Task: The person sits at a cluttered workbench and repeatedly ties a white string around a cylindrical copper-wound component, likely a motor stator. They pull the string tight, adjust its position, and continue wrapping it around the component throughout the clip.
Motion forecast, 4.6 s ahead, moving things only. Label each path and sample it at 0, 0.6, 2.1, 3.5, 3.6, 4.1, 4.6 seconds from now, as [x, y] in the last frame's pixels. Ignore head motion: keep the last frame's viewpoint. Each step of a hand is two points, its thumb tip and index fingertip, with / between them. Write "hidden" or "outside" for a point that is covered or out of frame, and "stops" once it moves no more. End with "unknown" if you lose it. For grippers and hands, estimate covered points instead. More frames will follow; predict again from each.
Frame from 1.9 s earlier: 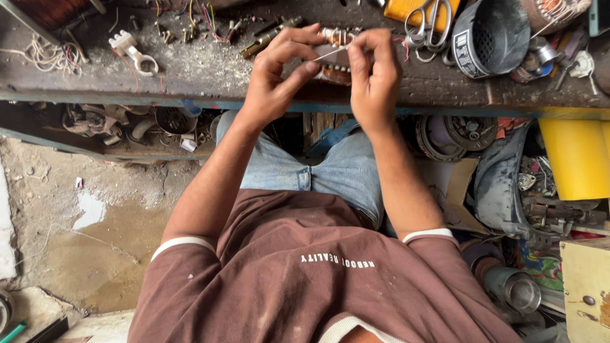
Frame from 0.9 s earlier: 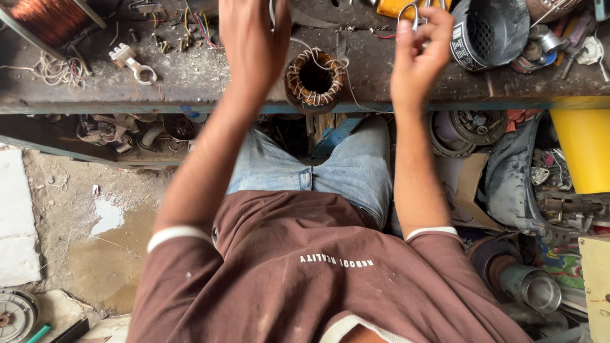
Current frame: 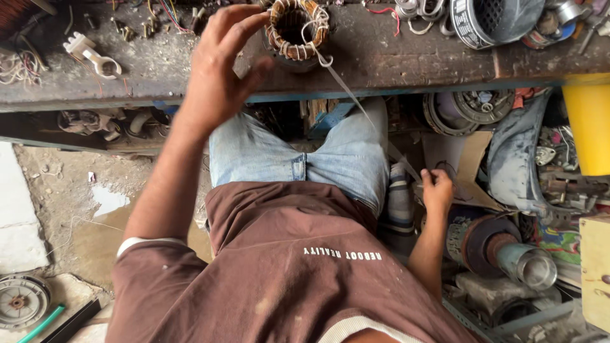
copper-wound motor stator: [297, 33] [294, 34] [289, 45] stops
white string: [364, 112] [310, 89] [400, 122] [376, 127] [385, 121] [332, 139] [314, 138]
left hand: [271, 63]/[264, 16] [295, 64]/[278, 33] [302, 79]/[290, 51] [288, 68]/[251, 28] [288, 83]/[247, 54] [335, 182]/[336, 172] [289, 137]/[280, 143]
right hand: [421, 166]/[429, 167] [295, 120]/[296, 113] [546, 173]/[518, 178] [468, 175]/[458, 191] [492, 158]/[481, 176] [371, 128]/[362, 137] [441, 120]/[436, 126]

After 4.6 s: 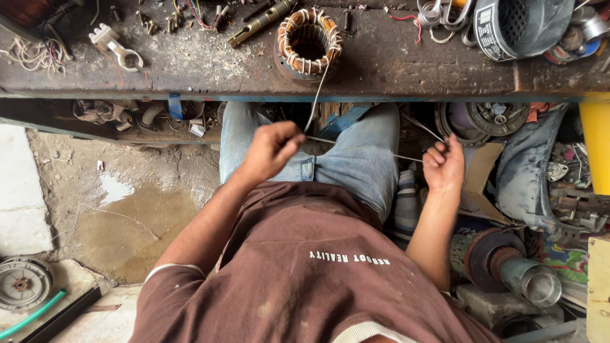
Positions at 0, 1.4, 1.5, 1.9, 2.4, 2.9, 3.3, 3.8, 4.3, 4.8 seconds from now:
white string: [326, 141] [336, 100] [334, 99] [326, 101] [324, 123] [328, 132] [328, 129] [315, 129] [303, 145] [309, 139]
thin copper wire needle: hidden hidden hidden hidden [362, 27] [356, 43] [351, 57] [343, 75] [337, 78] [320, 97]
left hand: [302, 138]/[292, 143] [327, 154]/[329, 149] [323, 151]/[325, 146] [319, 106]/[319, 90] [315, 68]/[305, 6] [296, 51]/[275, 1] [319, 82]/[297, 66] [306, 77]/[293, 65] [303, 72]/[294, 60] [305, 93]/[298, 83]
right hand: [454, 132]/[448, 138] [347, 152]/[342, 149] [343, 150]/[338, 145] [357, 106]/[356, 102] [370, 57]/[370, 50] [379, 55]/[381, 36] [377, 59]/[377, 53] [353, 94]/[359, 90] [341, 97]/[349, 95] [327, 111]/[335, 110]

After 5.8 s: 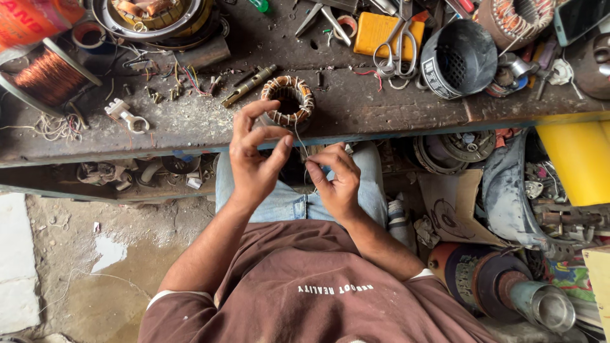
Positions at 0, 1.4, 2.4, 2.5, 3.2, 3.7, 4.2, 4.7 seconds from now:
white string: [302, 148] [303, 160] [296, 158] [295, 157] [279, 150] [308, 136] [373, 133] [439, 135]
thin copper wire needle: [303, 150] [310, 133] [313, 130] [316, 129] [305, 129] [383, 188] hidden hidden
left hand: [290, 140]/[287, 135] [288, 116]/[279, 90] [289, 116]/[279, 91] [290, 116]/[280, 91] [294, 89]/[289, 83] [364, 184]/[367, 185] [361, 226]/[370, 227] [342, 199]/[342, 201]
right hand: [307, 164]/[312, 160] [329, 161]/[332, 155] [334, 149]/[334, 144] [334, 142]/[334, 139] [307, 143]/[316, 123] [313, 161]/[323, 150] [417, 175]/[364, 166] [472, 196]/[469, 182]

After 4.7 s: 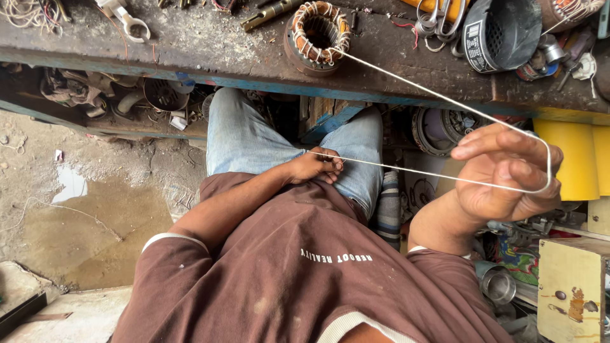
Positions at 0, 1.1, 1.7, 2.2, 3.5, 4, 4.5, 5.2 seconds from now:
copper-wound motor stator: [317, 37] [317, 37] [324, 35] [321, 39] [322, 45] [327, 41] [317, 4] outside
white string: [467, 111] [469, 122] [362, 109] [337, 111] [320, 103] [360, 112] [340, 13] [329, 33]
left hand: [339, 167]/[339, 170] [331, 204]/[339, 190] [329, 63]/[329, 40] [316, 60]/[325, 33] [320, 45]/[319, 37] [328, 41]/[323, 35] [317, 1]/[308, 4] [314, 19]/[312, 23]
right hand: [513, 176]/[517, 160] outside/[601, 204] [422, 142]/[408, 155] [368, 152]/[359, 164] [384, 135]/[372, 149] [465, 81]/[437, 104] outside outside

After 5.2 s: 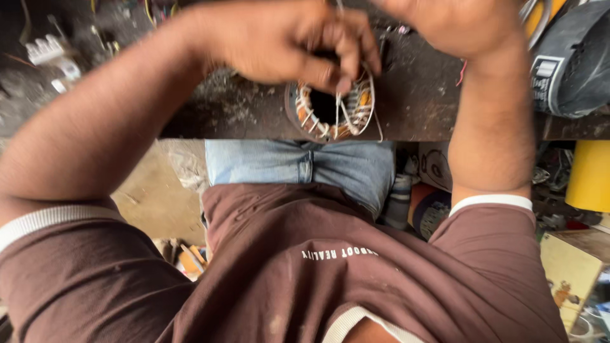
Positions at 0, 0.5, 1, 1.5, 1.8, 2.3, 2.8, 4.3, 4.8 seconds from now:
white string: [362, 100] [344, 98] [357, 89] [373, 83] [384, 67] [396, 57] [395, 65] [389, 58] [386, 66]
left hand: [343, 96]/[339, 90] [339, 68]/[339, 68] [337, 78]/[344, 68] [367, 79]/[374, 59] [386, 67]/[383, 55] [388, 61]/[388, 52] [385, 65]/[383, 56] [378, 54]/[378, 44] [360, 59]/[380, 44]
right hand: [381, 35]/[383, 30] [328, 95]/[336, 69] [355, 75]/[354, 61] [374, 60]/[377, 52] [388, 45]/[400, 34] [412, 36]/[413, 26] [407, 66]/[406, 46] [421, 27]/[412, 21] [408, 46]/[416, 28]

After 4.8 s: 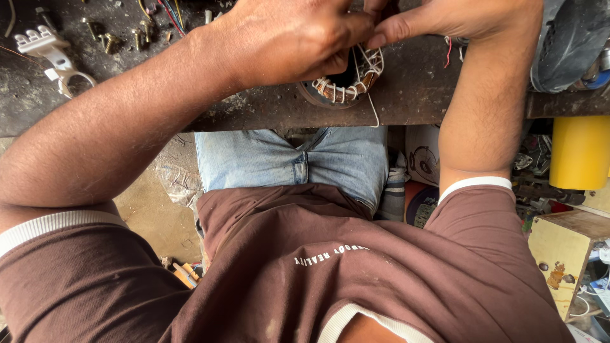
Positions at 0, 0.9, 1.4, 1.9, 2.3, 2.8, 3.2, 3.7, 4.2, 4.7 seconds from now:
left hand: [336, 51]/[353, 36] [344, 38]/[343, 28] [339, 38]/[336, 30] [341, 45]/[361, 24] [343, 50]/[354, 29] [335, 44]/[356, 26] [335, 43]/[345, 28] [328, 56]/[340, 33] [326, 53]/[342, 32] [321, 52]/[333, 29]

